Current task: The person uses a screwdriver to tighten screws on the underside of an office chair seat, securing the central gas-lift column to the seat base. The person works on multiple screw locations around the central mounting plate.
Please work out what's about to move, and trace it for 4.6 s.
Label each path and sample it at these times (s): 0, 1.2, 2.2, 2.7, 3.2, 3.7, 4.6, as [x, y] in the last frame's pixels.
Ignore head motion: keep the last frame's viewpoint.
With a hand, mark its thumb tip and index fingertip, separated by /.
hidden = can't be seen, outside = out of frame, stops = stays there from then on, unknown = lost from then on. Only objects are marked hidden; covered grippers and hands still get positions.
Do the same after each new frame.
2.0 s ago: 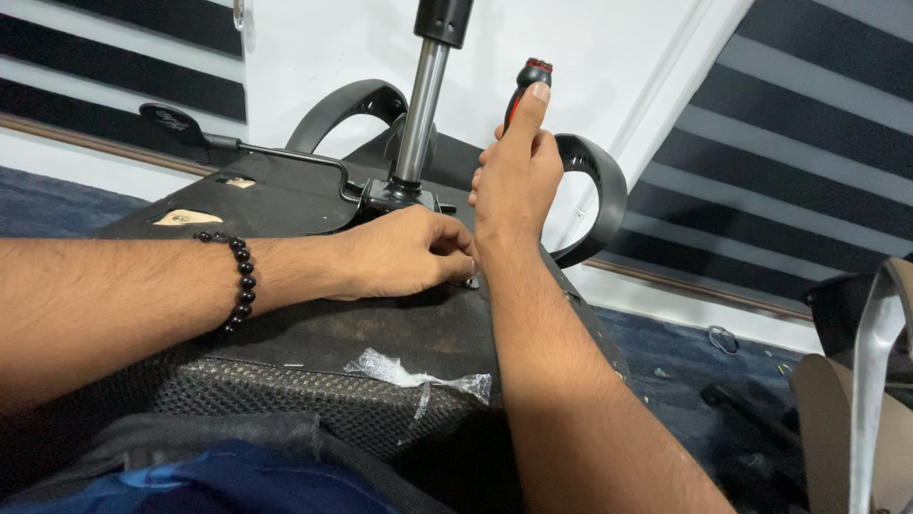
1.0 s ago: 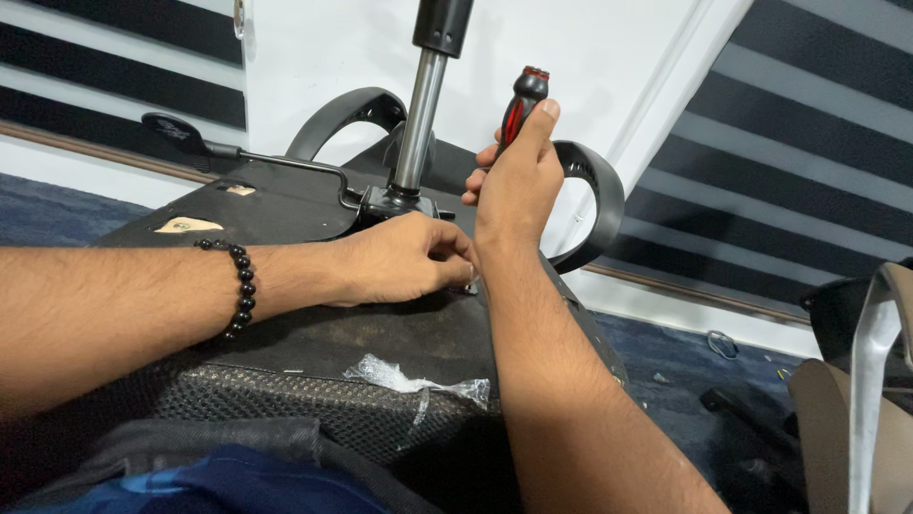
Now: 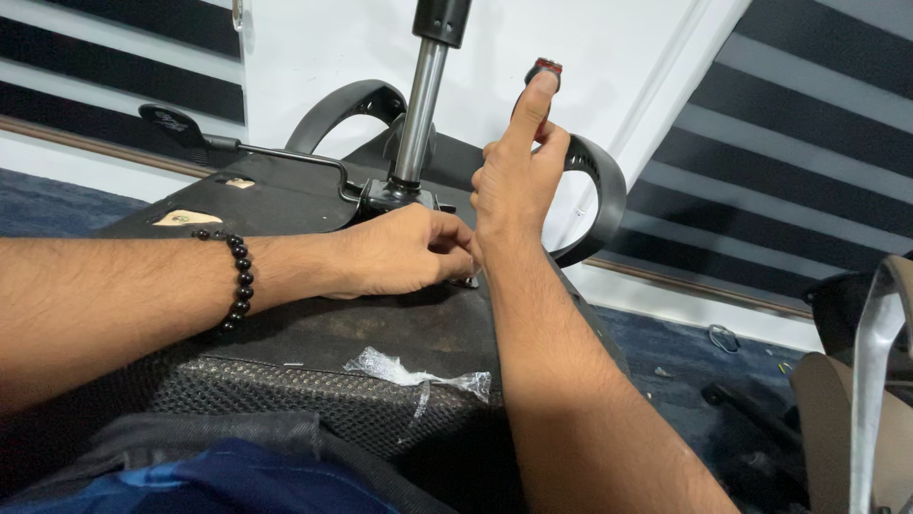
red and black screwdriver: [531, 89] [536, 85] [504, 110] [515, 113] [538, 115] [533, 113] [525, 114]
right hand: [544, 78]/[511, 121] [554, 81]/[512, 134] [531, 91]/[499, 137] [560, 97]/[487, 137] [529, 80]/[515, 129] [528, 77]/[498, 126] [569, 97]/[497, 143]

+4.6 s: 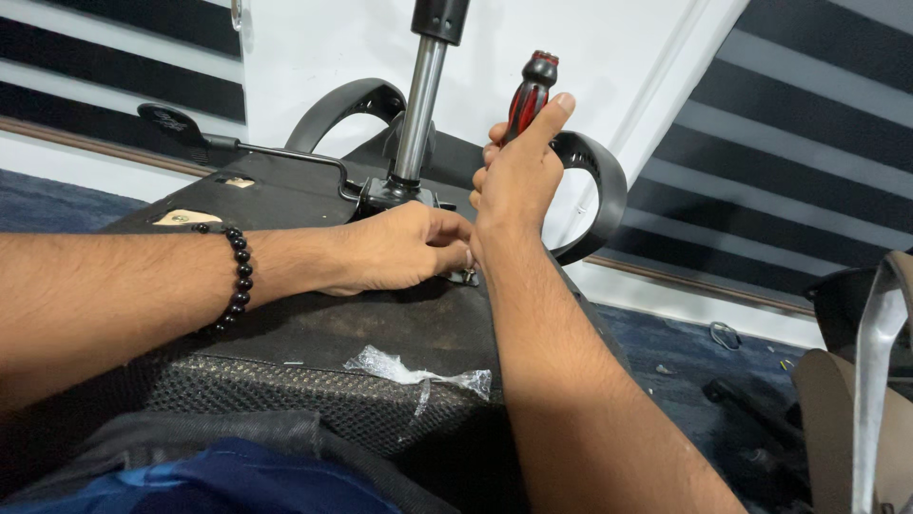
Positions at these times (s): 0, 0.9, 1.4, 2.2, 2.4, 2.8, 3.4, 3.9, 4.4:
red and black screwdriver: [524, 114] [490, 108] [502, 112] [503, 119] [510, 117] [507, 114] [511, 118] [501, 117] [520, 92]
left hand: [470, 258]/[478, 257] [474, 257]/[474, 277] [468, 259]/[467, 268] [473, 256]/[477, 268] [473, 254]/[473, 268] [471, 258]/[471, 271] [472, 258]/[468, 275] [474, 258]/[485, 260] [470, 261]/[477, 270]
right hand: [567, 96]/[495, 143] [520, 95]/[469, 153] [519, 113]/[483, 153] [488, 106]/[490, 143] [492, 105]/[484, 144] [489, 107]/[491, 144] [492, 96]/[501, 127] [536, 108]/[470, 146] [515, 103]/[493, 138]

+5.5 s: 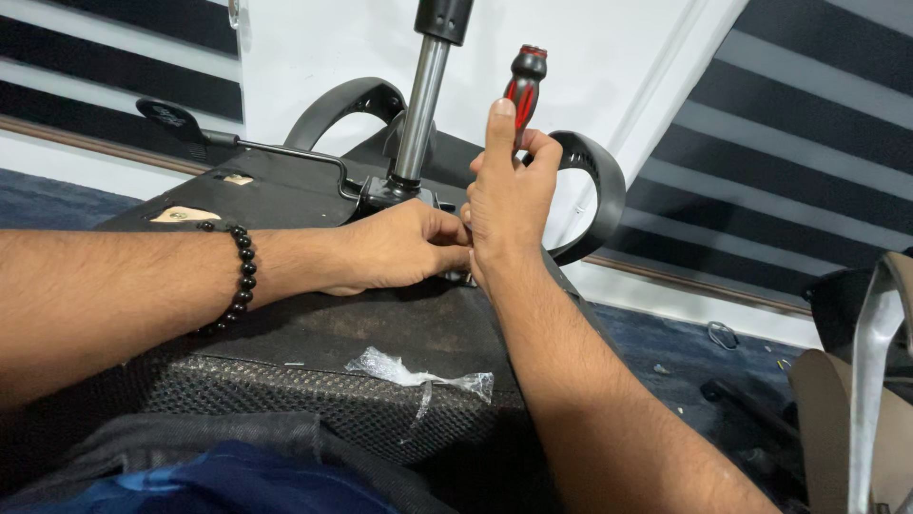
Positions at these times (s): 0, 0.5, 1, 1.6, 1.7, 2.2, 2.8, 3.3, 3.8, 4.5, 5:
red and black screwdriver: [522, 111] [526, 105] [510, 105] [514, 107] [532, 104] [513, 103] [531, 87] [510, 111] [512, 108] [512, 111] [509, 91]
right hand: [506, 107]/[504, 138] [510, 99]/[507, 135] [538, 90]/[488, 139] [548, 90]/[484, 138] [518, 87]/[500, 130] [539, 97]/[483, 143] [521, 91]/[497, 130] [543, 98]/[485, 143] [540, 99]/[494, 147] [545, 96]/[484, 141] [514, 100]/[490, 140]

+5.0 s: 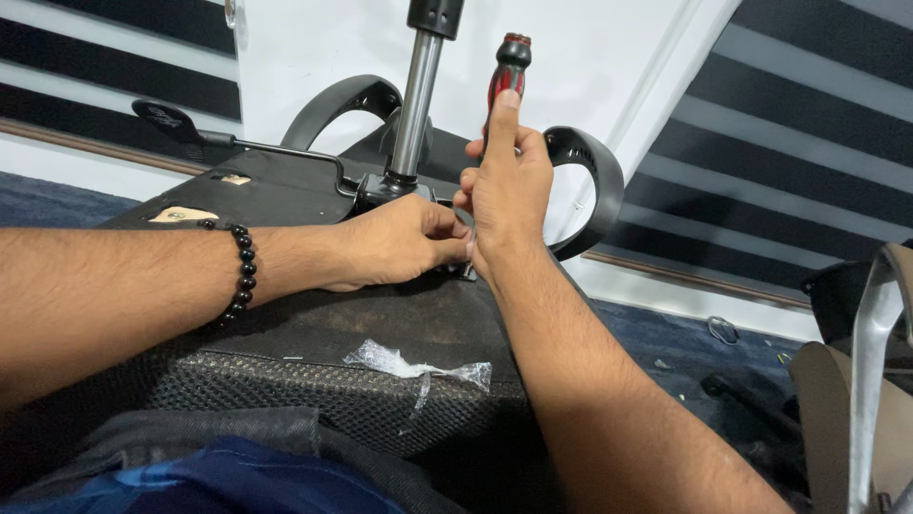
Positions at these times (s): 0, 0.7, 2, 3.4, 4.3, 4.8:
red and black screwdriver: [505, 86] [505, 105] [521, 106] [492, 127] [495, 129] [508, 135]
left hand: [472, 247]/[466, 265] [471, 261]/[450, 267] [479, 269]/[457, 270] [471, 263]/[465, 267] [473, 256]/[476, 261] [477, 257]/[472, 269]
right hand: [509, 95]/[487, 136] [536, 99]/[474, 141] [541, 107]/[487, 144] [474, 193]/[481, 189] [480, 188]/[476, 197] [478, 193]/[486, 197]

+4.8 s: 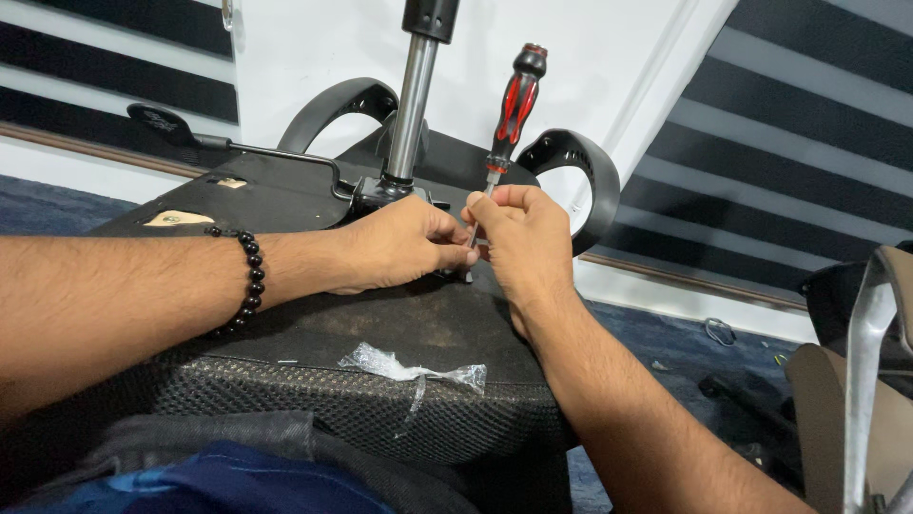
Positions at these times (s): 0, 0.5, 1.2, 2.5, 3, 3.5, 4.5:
left hand: [476, 259]/[471, 270] [475, 263]/[468, 271] [474, 272]/[451, 277] [470, 272]/[468, 271] [477, 274]/[446, 270] [471, 271]/[459, 275] [473, 271]/[466, 271]

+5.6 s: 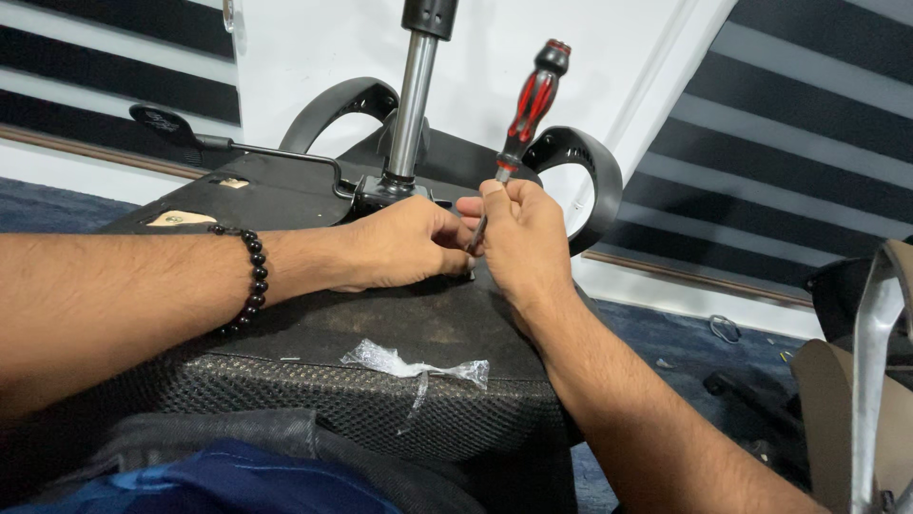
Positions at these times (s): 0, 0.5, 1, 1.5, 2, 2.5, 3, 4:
red and black screwdriver: [519, 134] [499, 128] [505, 128] [501, 129] [512, 130] [511, 130] [497, 126] [522, 132]
left hand: [475, 268]/[477, 264] [475, 270]/[455, 265] [470, 268]/[469, 267] [478, 270]/[449, 272] [472, 271]/[471, 268] [476, 270]/[466, 271] [473, 272]/[445, 272] [469, 271]/[461, 270]
right hand: [490, 180]/[477, 194] [471, 186]/[480, 202] [479, 183]/[473, 200] [475, 187]/[477, 187] [478, 188]/[487, 202] [488, 186]/[479, 195] [474, 190]/[481, 190] [487, 180]/[498, 186]

